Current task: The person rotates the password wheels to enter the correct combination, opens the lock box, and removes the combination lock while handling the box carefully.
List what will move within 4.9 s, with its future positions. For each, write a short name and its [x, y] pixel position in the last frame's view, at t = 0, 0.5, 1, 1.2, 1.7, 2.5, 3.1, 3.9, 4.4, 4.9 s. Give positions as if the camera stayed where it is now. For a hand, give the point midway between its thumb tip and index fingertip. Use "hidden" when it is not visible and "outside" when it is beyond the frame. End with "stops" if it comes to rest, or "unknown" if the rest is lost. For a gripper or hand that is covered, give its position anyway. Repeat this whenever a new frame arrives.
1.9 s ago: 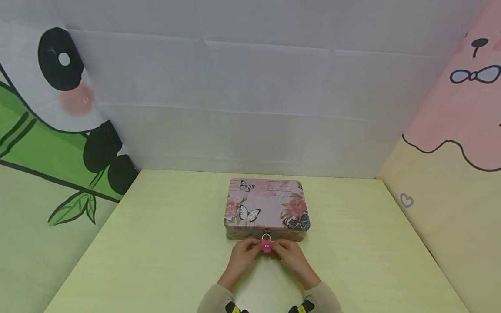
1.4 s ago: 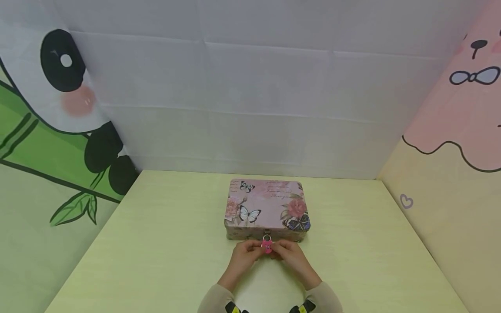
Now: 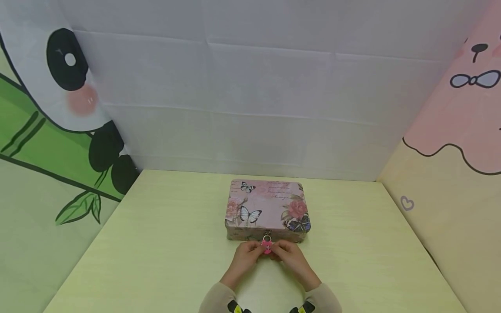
left hand: [259, 248] [258, 248] [257, 246] [256, 245] [256, 244] [257, 245] [256, 241] stops

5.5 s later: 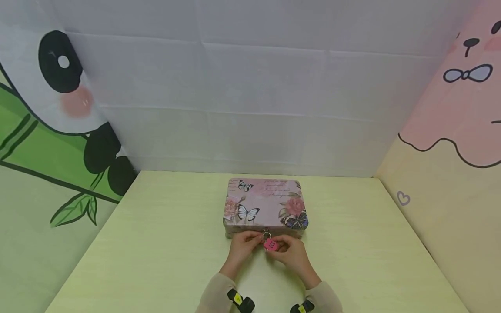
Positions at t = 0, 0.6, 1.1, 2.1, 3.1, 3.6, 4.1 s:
small pink combination padlock: [271, 244] [267, 246] [265, 246] [264, 245] [271, 247] [282, 252] [295, 257]
left hand: [256, 236] [255, 236] [255, 236] [253, 238] [259, 240] [271, 245] [283, 250]
right hand: [262, 247] [263, 241] [262, 238] [263, 238] [269, 240] [280, 243] [293, 249]

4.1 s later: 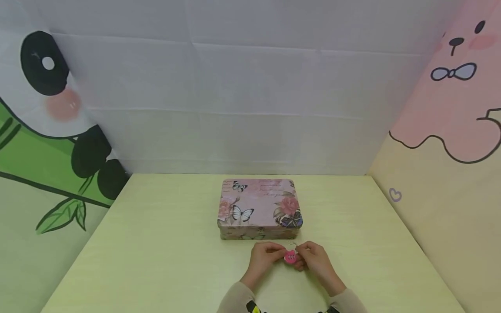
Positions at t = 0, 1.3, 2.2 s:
small pink combination padlock: [290, 256] [309, 268] [311, 270]
left hand: [279, 250] [300, 260] [300, 262]
right hand: [288, 248] [306, 259] [306, 260]

